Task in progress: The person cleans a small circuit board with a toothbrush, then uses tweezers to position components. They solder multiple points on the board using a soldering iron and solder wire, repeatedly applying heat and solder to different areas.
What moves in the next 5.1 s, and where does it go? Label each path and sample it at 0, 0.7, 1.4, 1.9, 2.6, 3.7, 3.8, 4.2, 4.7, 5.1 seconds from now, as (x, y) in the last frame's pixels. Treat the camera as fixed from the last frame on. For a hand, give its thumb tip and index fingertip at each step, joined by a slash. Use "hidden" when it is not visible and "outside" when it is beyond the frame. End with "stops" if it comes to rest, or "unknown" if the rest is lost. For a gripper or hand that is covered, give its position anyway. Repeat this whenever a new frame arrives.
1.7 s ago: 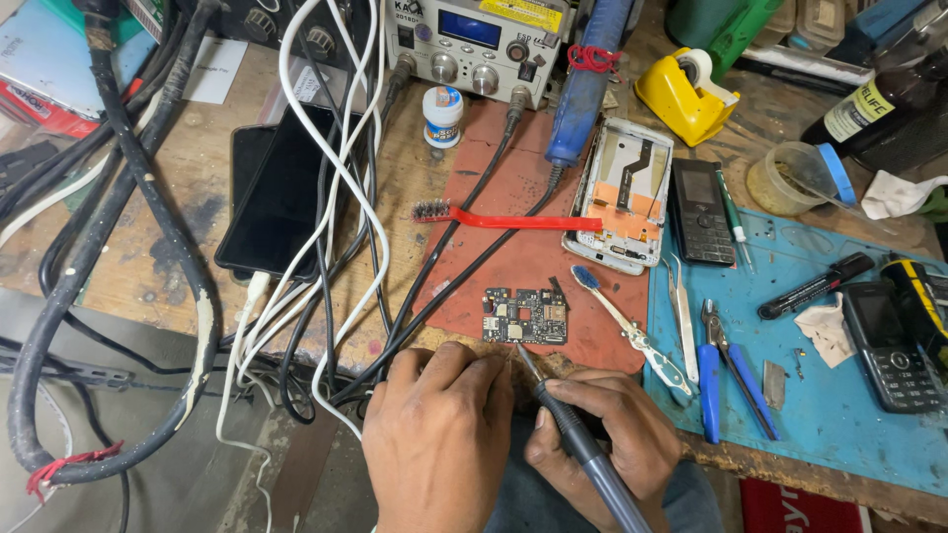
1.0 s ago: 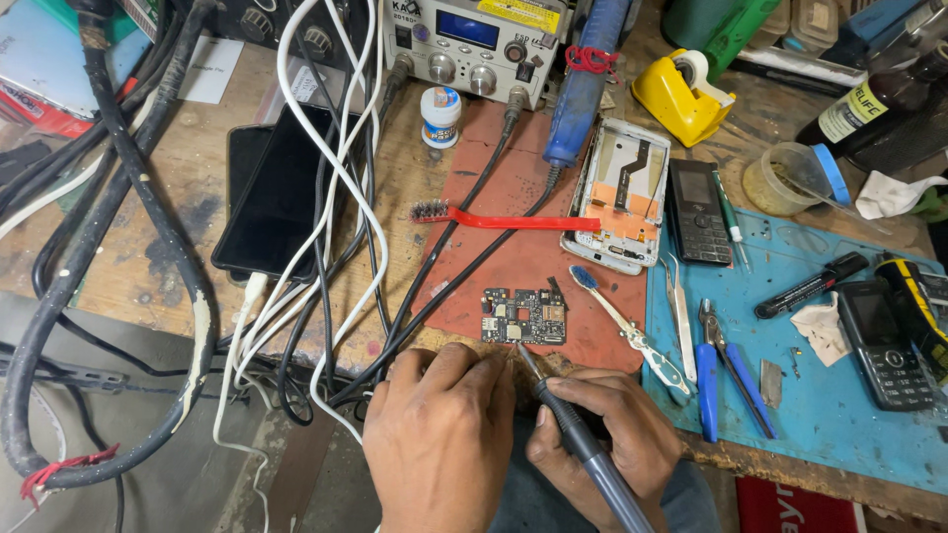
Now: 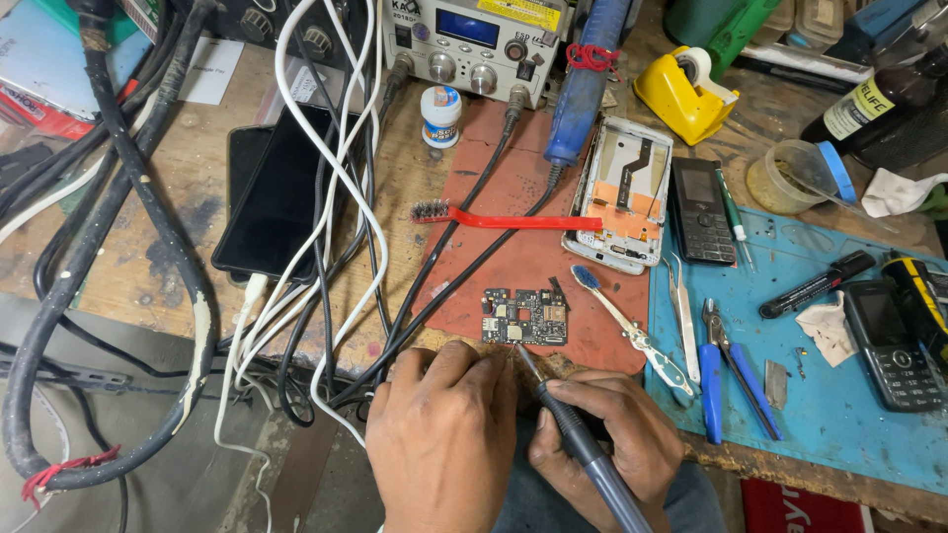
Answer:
grey and black soldering iron: (582, 444) (583, 452) (580, 448) (581, 448) (627, 487) (717, 478) (727, 484) (748, 507) (786, 514) (779, 492)
green spool of solder wire: hidden hidden hidden hidden hidden (475, 465) (480, 481) (490, 508) (487, 500) (484, 492)
left hand: (504, 369)/(493, 368) (500, 374)/(489, 376) (503, 390)/(493, 370) (501, 389)/(493, 365) (487, 410)/(476, 396) (532, 456)/(523, 431) (539, 490)/(534, 461) outside/(546, 530) outside outside/(557, 499)
right hand: (540, 405)/(560, 377) (539, 412)/(560, 383) (536, 407)/(558, 381) (537, 409)/(559, 383) (613, 510)/(650, 473) (655, 513)/(681, 477) (621, 513)/(654, 486) (610, 528)/(665, 531) (625, 522)/(658, 519) (615, 490)/(662, 495)

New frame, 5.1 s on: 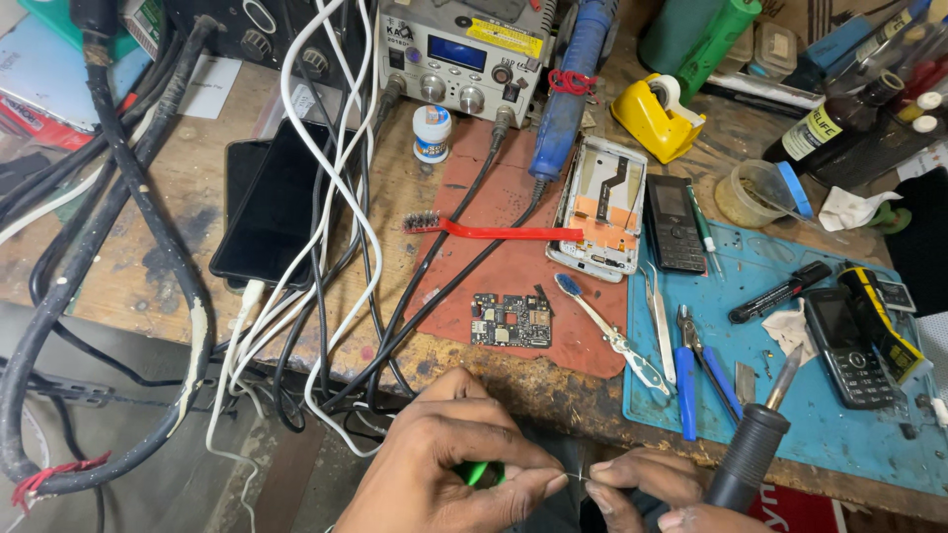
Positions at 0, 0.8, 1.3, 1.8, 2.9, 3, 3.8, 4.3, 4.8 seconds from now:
grey and black soldering iron: (745, 468) (605, 380) (610, 386) (599, 420) (600, 419) (601, 419) (600, 416) (586, 419) (583, 419)
green spool of solder wire: (478, 474) (430, 407) (470, 412) (472, 403) (477, 398) (478, 398) (480, 394) stops
left hand: (545, 502)/(547, 468) (478, 384)/(469, 367) (496, 370)/(479, 366) (489, 363)/(477, 346) (491, 360)/(482, 347) (491, 361)/(482, 348) (497, 356)/(488, 341) stops
right hand: (599, 475)/(642, 476) (563, 400)/(586, 373) (602, 401)/(615, 353) (560, 398)/(575, 369) (554, 397)/(572, 367) (554, 397)/(571, 365) (555, 391)/(570, 361) (545, 397)/(563, 366) (543, 404)/(558, 366)

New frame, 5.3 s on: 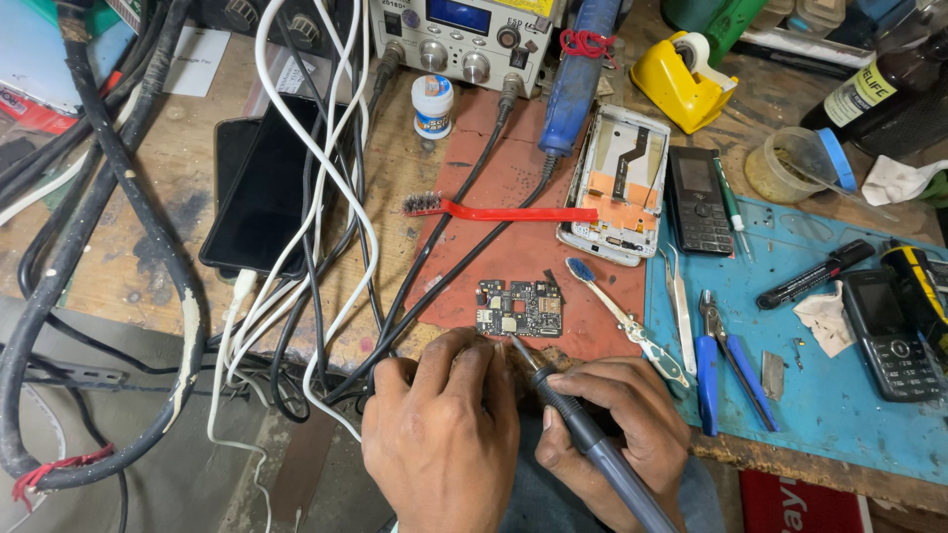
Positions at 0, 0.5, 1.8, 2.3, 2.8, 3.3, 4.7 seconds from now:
grey and black soldering iron: (585, 434) (580, 442) (583, 437) (581, 441) (579, 435) (589, 443) (633, 526)
green spool of solder wire: (473, 406) (473, 406) hidden (471, 404) hidden hidden outside
left hand: (495, 359)/(483, 351) (491, 360)/(481, 350) (499, 356)/(485, 353) (495, 361)/(484, 351) (493, 351)/(481, 350) (495, 352)/(484, 343) outside
right hand: (539, 418)/(560, 376) (542, 424)/(550, 385) (541, 417)/(554, 381) (542, 418)/(553, 384) (542, 413)/(550, 375) (545, 419)/(556, 382) outside

